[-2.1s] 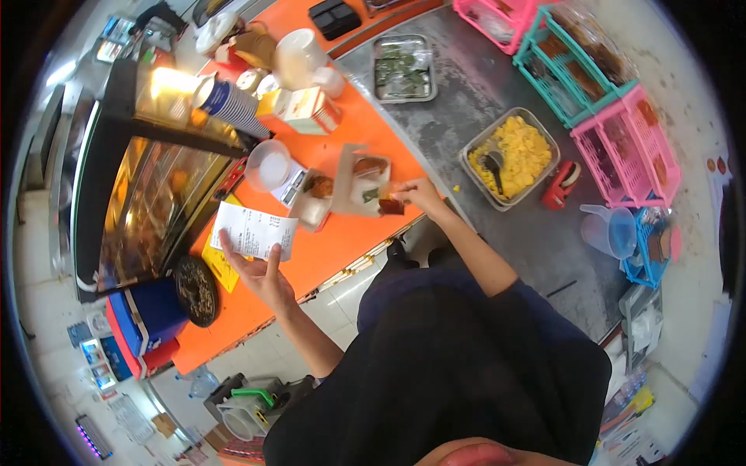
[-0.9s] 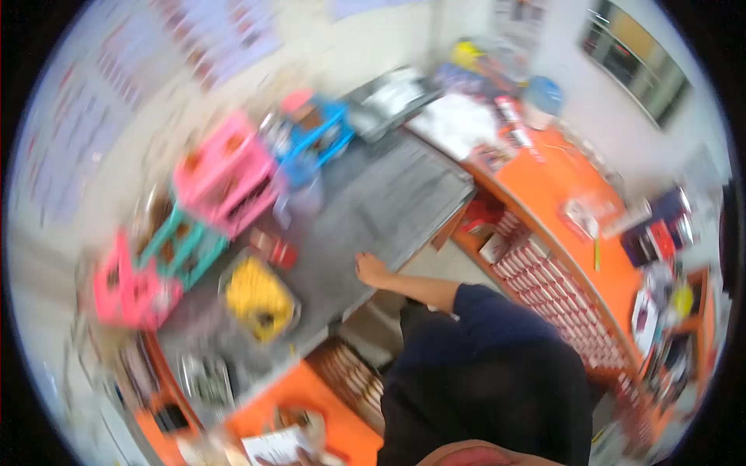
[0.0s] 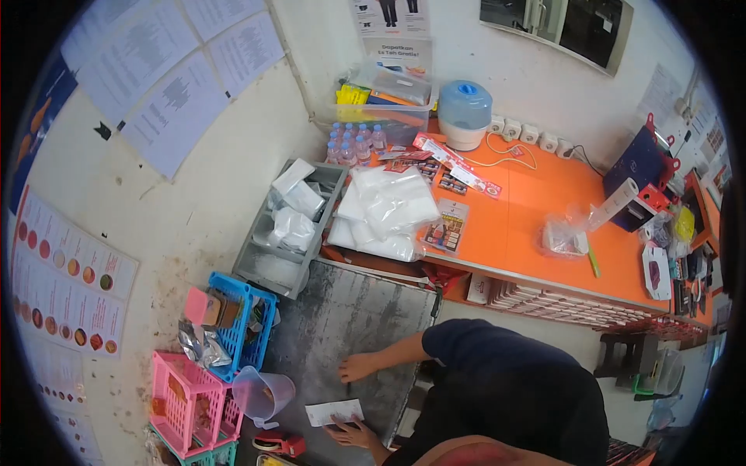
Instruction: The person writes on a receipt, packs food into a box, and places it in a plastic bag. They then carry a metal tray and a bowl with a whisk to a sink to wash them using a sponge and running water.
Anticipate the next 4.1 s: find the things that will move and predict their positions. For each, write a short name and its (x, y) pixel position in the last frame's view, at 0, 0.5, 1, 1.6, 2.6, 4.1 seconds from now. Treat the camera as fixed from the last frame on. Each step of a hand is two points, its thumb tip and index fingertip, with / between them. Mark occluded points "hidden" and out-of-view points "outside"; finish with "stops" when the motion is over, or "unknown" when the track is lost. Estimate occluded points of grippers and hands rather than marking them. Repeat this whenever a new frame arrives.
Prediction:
black pen: (349, 388) (350, 373) (345, 402) (346, 402) (347, 397) (343, 407)
left hand: (353, 416)/(331, 419) (347, 415)/(322, 424) (347, 417)/(322, 424) (348, 418)/(322, 424) (348, 417)/(321, 426) outside
right hand: (352, 377)/(344, 377) (335, 381)/(335, 385) (327, 414)/(329, 413) (327, 410)/(329, 409) (328, 407)/(331, 407) outside

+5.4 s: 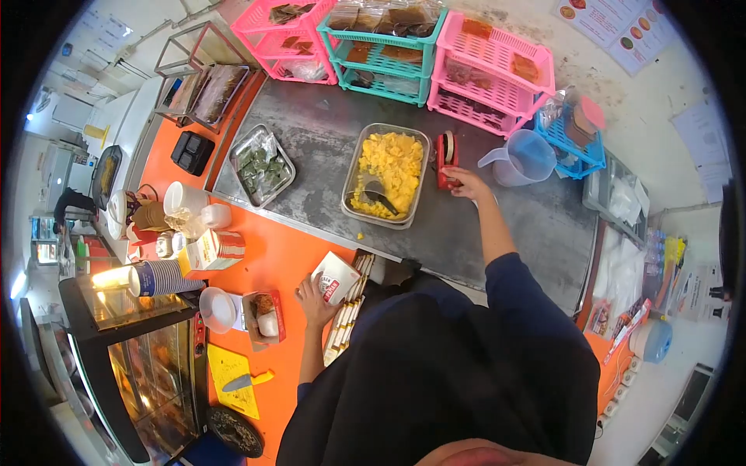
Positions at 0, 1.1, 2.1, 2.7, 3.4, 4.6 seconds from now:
white and red food box: (333, 280) (428, 211) (446, 238) stops
white and red food box: (265, 318) (265, 318) (265, 318) (262, 318) (272, 341) (262, 312)
left hand: (343, 300)/(320, 274) (442, 234)/(418, 195) (297, 331)/(292, 330) (252, 340)/(260, 338) (294, 350)/(261, 327) (289, 313)/(250, 301)
right hand: (447, 171)/(445, 174) (444, 229)/(441, 212) (442, 199)/(441, 203) (231, 296)/(237, 280) (293, 335)/(257, 328) (297, 304)/(305, 308)

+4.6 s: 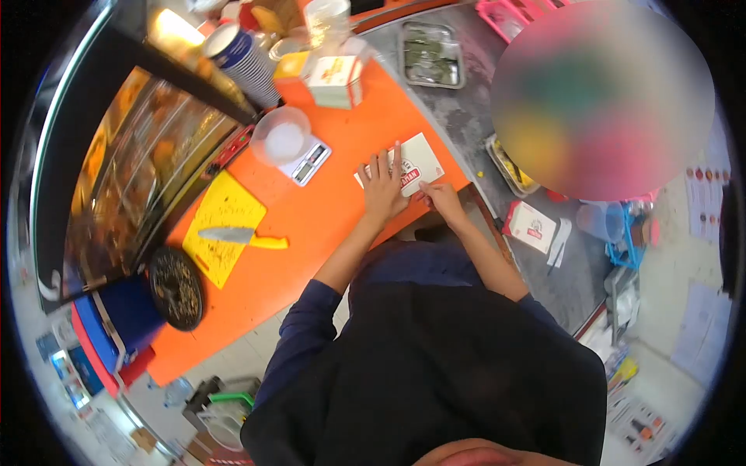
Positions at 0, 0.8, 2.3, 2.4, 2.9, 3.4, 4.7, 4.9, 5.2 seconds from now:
white and red food box: (403, 167) (533, 215) (533, 212) (542, 220) (536, 218) stops
large clear plastic bag: hidden hidden (601, 363) (605, 365) (638, 386) (616, 382) (602, 361) (602, 364) (608, 346)
left hand: (413, 189)/(396, 146) (545, 254)/(568, 222) (580, 250)/(583, 236) (590, 261)/(593, 246) (612, 314)/(611, 310) (613, 362)/(609, 357) (609, 361)/(607, 358) (610, 351)/(607, 348) (616, 338)/(613, 337)
right hand: (421, 186)/(417, 196) (568, 338)/(569, 333) (607, 366)/(609, 366) (611, 371)/(613, 370) (643, 388)/(644, 388) (626, 401)/(625, 403) (605, 367)/(604, 370) (605, 377)/(605, 378) (624, 382)/(626, 386)

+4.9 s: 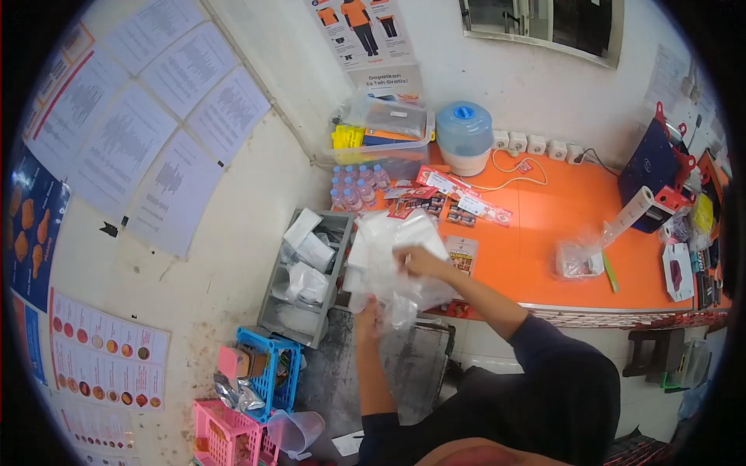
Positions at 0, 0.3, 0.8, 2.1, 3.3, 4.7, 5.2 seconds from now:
white and red food box: outside outside outside outside outside (416, 385) (424, 373)
large clear plastic bag: (396, 294) (374, 343) (354, 439) outside (402, 460) (398, 424) (399, 426)
left hand: (371, 297)/(372, 297) (356, 347)/(358, 346) (362, 420)/(372, 419) outside outside (417, 431)/(391, 430) (417, 441)/(392, 442)
right hand: (403, 266)/(404, 261) (374, 230)/(372, 215) (371, 439)/(377, 422) outside (397, 429)/(386, 431) (414, 446)/(369, 450) (410, 425)/(383, 437)

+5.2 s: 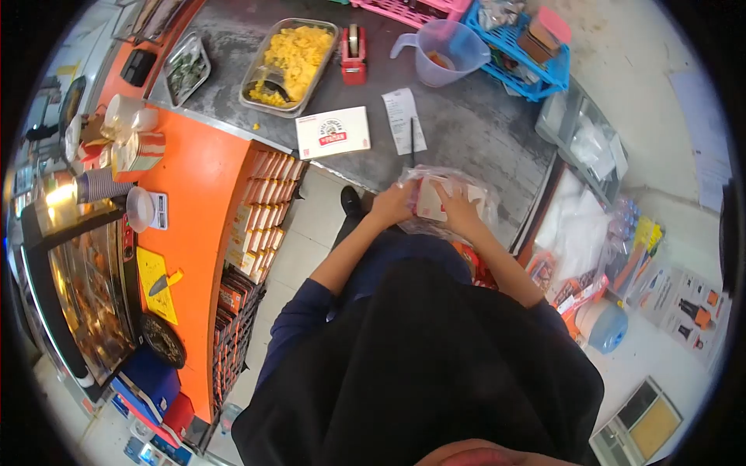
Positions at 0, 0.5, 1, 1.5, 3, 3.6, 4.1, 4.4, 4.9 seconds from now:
white and red food box: (333, 132) (327, 134) (459, 204) (484, 192) stops
large clear plastic bag: (449, 200) (444, 210) (445, 201) (478, 192) (504, 187) (504, 187) (504, 187) (516, 174) (468, 193)
small clear plastic bag: hidden hidden hidden hidden (568, 125) (535, 141) (499, 99) (482, 100) (482, 100)
left hand: (413, 211)/(415, 178) (412, 210)/(410, 188) (414, 207)/(420, 178) (452, 192)/(473, 163) (607, 166)/(603, 160) (587, 134)/(586, 135) (558, 113)/(555, 108) (568, 136)/(554, 123) (453, 171)/(458, 160)
right hand: (446, 212)/(437, 176) (323, 158)/(298, 112) (448, 221)/(461, 182) (541, 242)/(538, 225) (643, 212)/(648, 212) (601, 170)/(603, 163) (572, 118)/(566, 106) (569, 160)/(571, 138) (454, 193)/(450, 185)

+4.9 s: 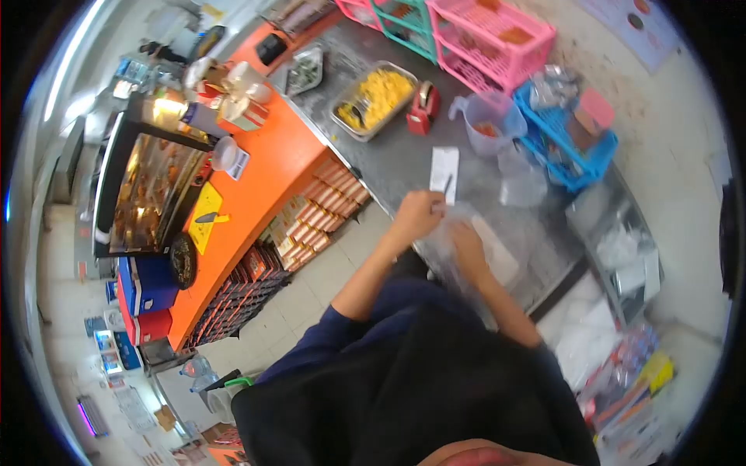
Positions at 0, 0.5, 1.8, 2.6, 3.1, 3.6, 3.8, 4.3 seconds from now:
white and red food box: (490, 249) (490, 249) (490, 249) (542, 294) (536, 256) (542, 258) (540, 268) (533, 272)
large clear plastic bag: (472, 254) (498, 250) (500, 260) (531, 284) (521, 272) (515, 272) (514, 281) (515, 273)
left hand: (437, 209)/(445, 202) (478, 227)/(495, 220) (489, 275)/(505, 258) (558, 285)/(563, 273) (542, 279)/(548, 276) (539, 280)/(547, 271) (535, 289)/(544, 281) (536, 284)/(540, 278)
right hand: (446, 237)/(446, 231) (471, 261)/(482, 252) (521, 260)/(517, 253) (565, 252)/(554, 264) (609, 241)/(600, 237) (578, 211)/(580, 215) (583, 213)/(585, 216) (592, 211)/(595, 213)

